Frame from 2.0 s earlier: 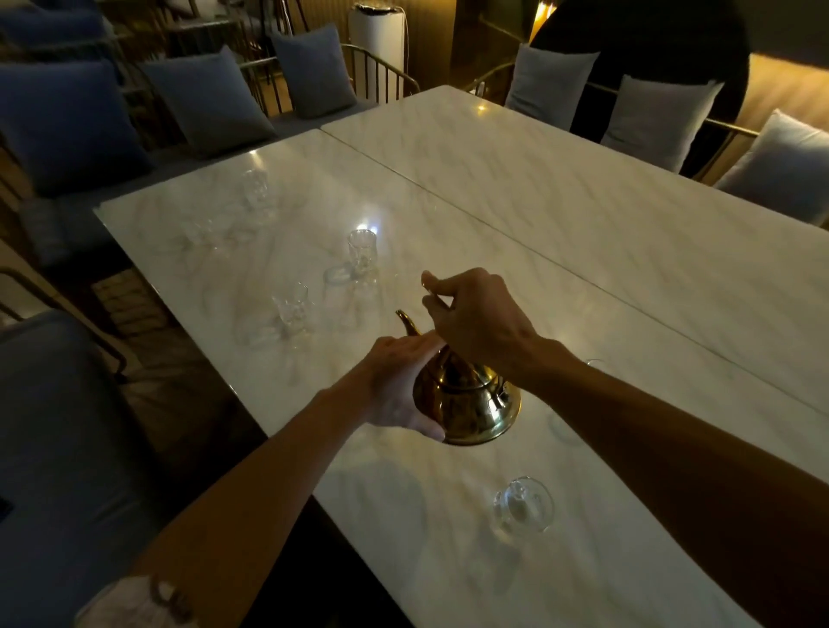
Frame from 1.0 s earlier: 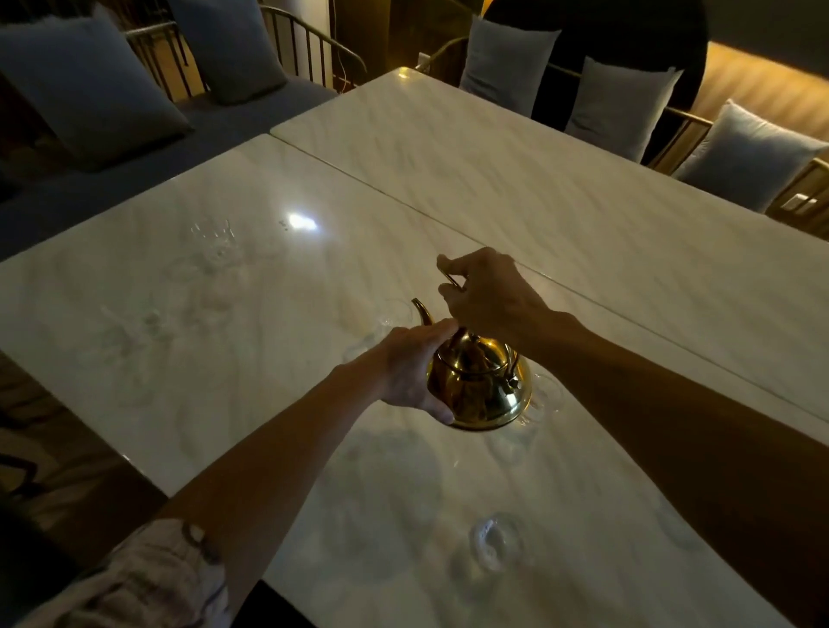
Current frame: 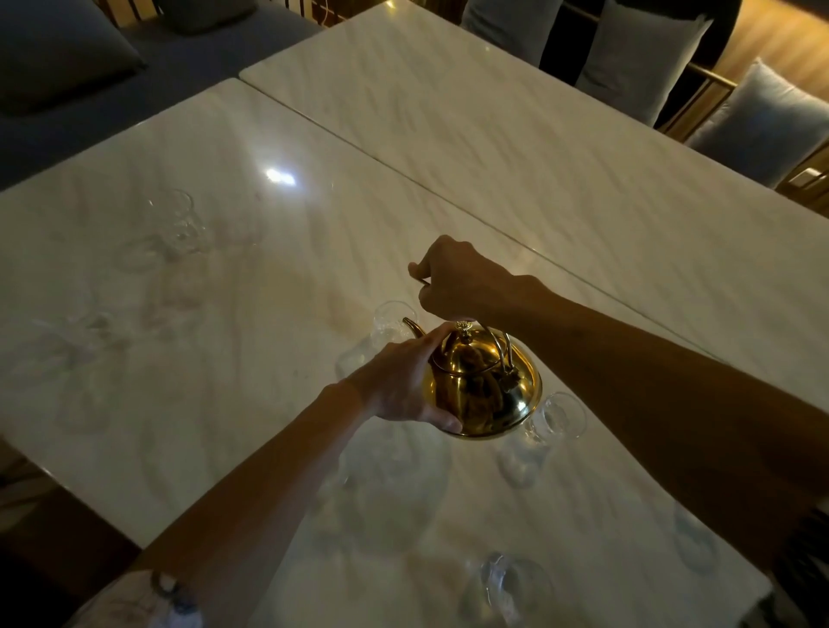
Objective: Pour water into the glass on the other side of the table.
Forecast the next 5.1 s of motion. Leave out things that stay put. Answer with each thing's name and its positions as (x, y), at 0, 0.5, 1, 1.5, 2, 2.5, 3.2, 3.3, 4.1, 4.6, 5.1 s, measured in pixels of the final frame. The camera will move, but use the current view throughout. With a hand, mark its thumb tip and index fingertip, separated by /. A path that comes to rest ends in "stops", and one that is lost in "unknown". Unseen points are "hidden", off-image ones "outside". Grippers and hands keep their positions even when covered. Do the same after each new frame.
gold metal teapot: (482, 381) (488, 381) (488, 379) (492, 379) (494, 379) (496, 381) (490, 401) (488, 409) (474, 581) (465, 596) (446, 576)
left hand: (463, 425)/(466, 326) (469, 424)/(472, 326) (469, 421)/(469, 324) (471, 420)/(468, 325) (472, 417)/(472, 322) (473, 419)/(471, 323) (469, 444)/(475, 345) (469, 452)/(474, 351) outside/(439, 477) outside/(428, 507) outside/(400, 497)
right hand: (434, 295)/(433, 284) (432, 289)/(433, 279) (432, 290)/(432, 279) (431, 290)/(431, 281) (435, 291)/(435, 277) (434, 293)/(437, 284) (457, 291)/(446, 261) (456, 298)/(447, 261) (386, 469)/(362, 405) (363, 494)/(364, 470) (335, 483)/(346, 454)

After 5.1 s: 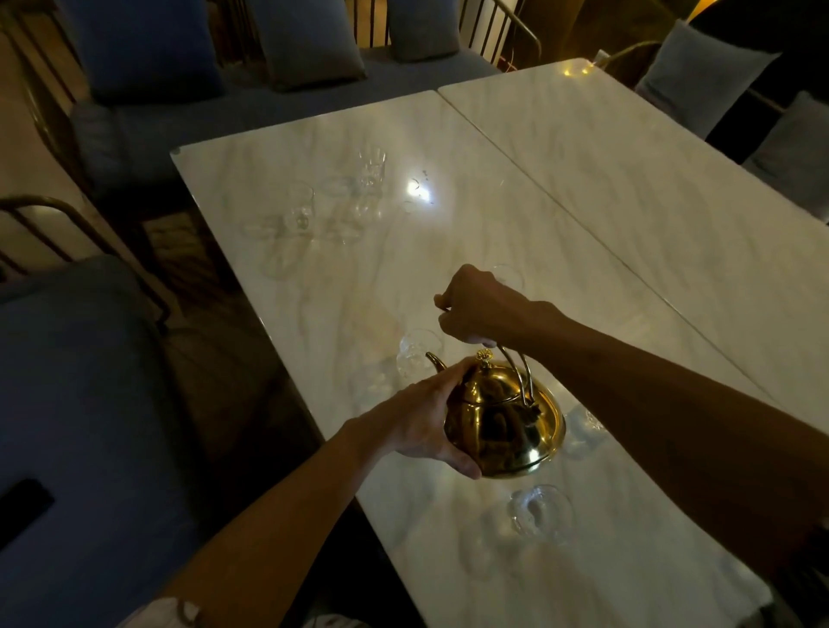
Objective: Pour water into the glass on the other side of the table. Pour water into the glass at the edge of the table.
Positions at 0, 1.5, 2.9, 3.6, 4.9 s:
gold metal teapot: (503, 420) (503, 405) (500, 416) (491, 344) (389, 147)
left hand: (477, 472)/(483, 364) (478, 453)/(480, 344) (471, 468)/(493, 359) (458, 397)/(494, 288) (367, 176)/(397, 126)
right hand: (452, 317)/(460, 312) (441, 302)/(453, 307) (457, 305)/(461, 303) (468, 200)/(466, 188) (371, 87)/(375, 93)

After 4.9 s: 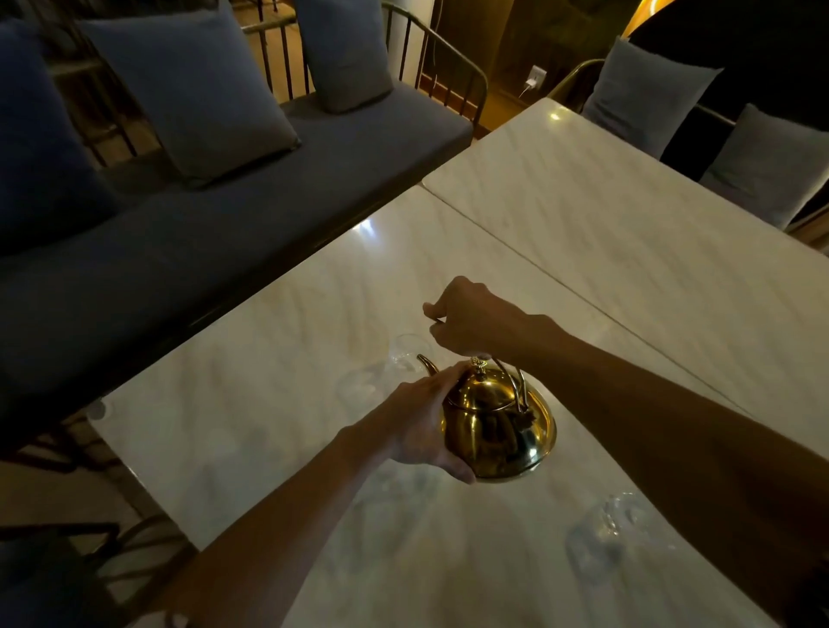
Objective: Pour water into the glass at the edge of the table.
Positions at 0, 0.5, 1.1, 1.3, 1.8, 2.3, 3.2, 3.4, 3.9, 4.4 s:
gold metal teapot: (496, 425) (489, 406) (494, 404) (495, 404) (499, 407) (495, 407) (503, 421) (501, 421) (503, 472) (510, 619)
left hand: (474, 479)/(481, 363) (472, 458)/(467, 352) (477, 454)/(470, 348) (479, 453)/(471, 349) (480, 457)/(472, 352) (477, 457)/(470, 350) (480, 476)/(487, 361) (479, 479)/(489, 364) (480, 523)/(479, 393) outside/(466, 518)
right hand: (439, 325)/(434, 317) (433, 317)/(426, 309) (431, 313)/(429, 311) (432, 313)/(430, 308) (433, 315)/(432, 313) (431, 316)/(430, 312) (456, 325)/(445, 313) (462, 324)/(454, 311) (478, 363)/(473, 315) (435, 499)/(418, 462)

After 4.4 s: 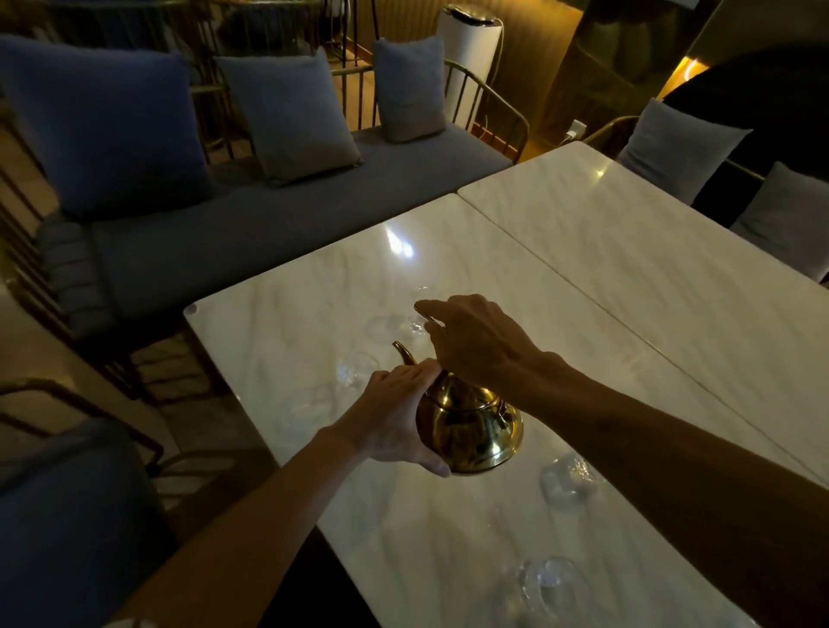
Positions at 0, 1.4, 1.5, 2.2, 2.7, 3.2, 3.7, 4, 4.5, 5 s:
gold metal teapot: (469, 423) (423, 398) (422, 397) (418, 393) (425, 391) (426, 388) (424, 384) (425, 391) (435, 440) (587, 513)
left hand: (455, 475)/(450, 376) (403, 444)/(399, 352) (400, 441)/(396, 351) (399, 435)/(395, 354) (402, 433)/(400, 356) (403, 428)/(397, 352) (399, 425)/(396, 352) (403, 434)/(403, 352) (415, 491)/(425, 387) (531, 551)/(577, 413)
right hand: (426, 317)/(418, 303) (365, 325)/(353, 306) (360, 322)/(350, 307) (357, 321)/(349, 306) (358, 320)/(354, 306) (354, 317)/(352, 304) (354, 314)/(349, 301) (367, 317)/(357, 299) (420, 355)/(403, 315) (619, 437)/(630, 395)

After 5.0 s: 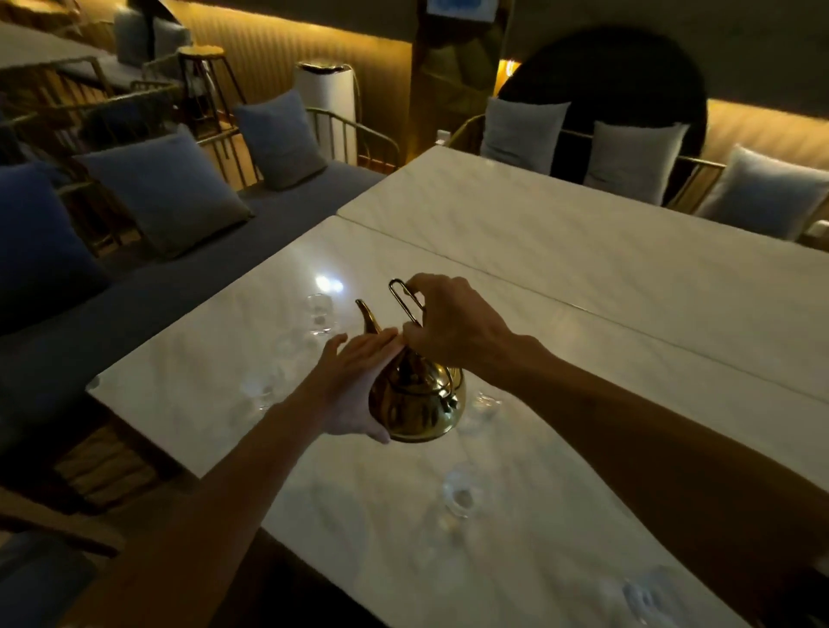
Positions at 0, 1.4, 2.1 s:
gold metal teapot: (417, 395) outside outside
left hand: (396, 444)/(405, 332) outside outside
right hand: (404, 326)/(410, 297) outside outside

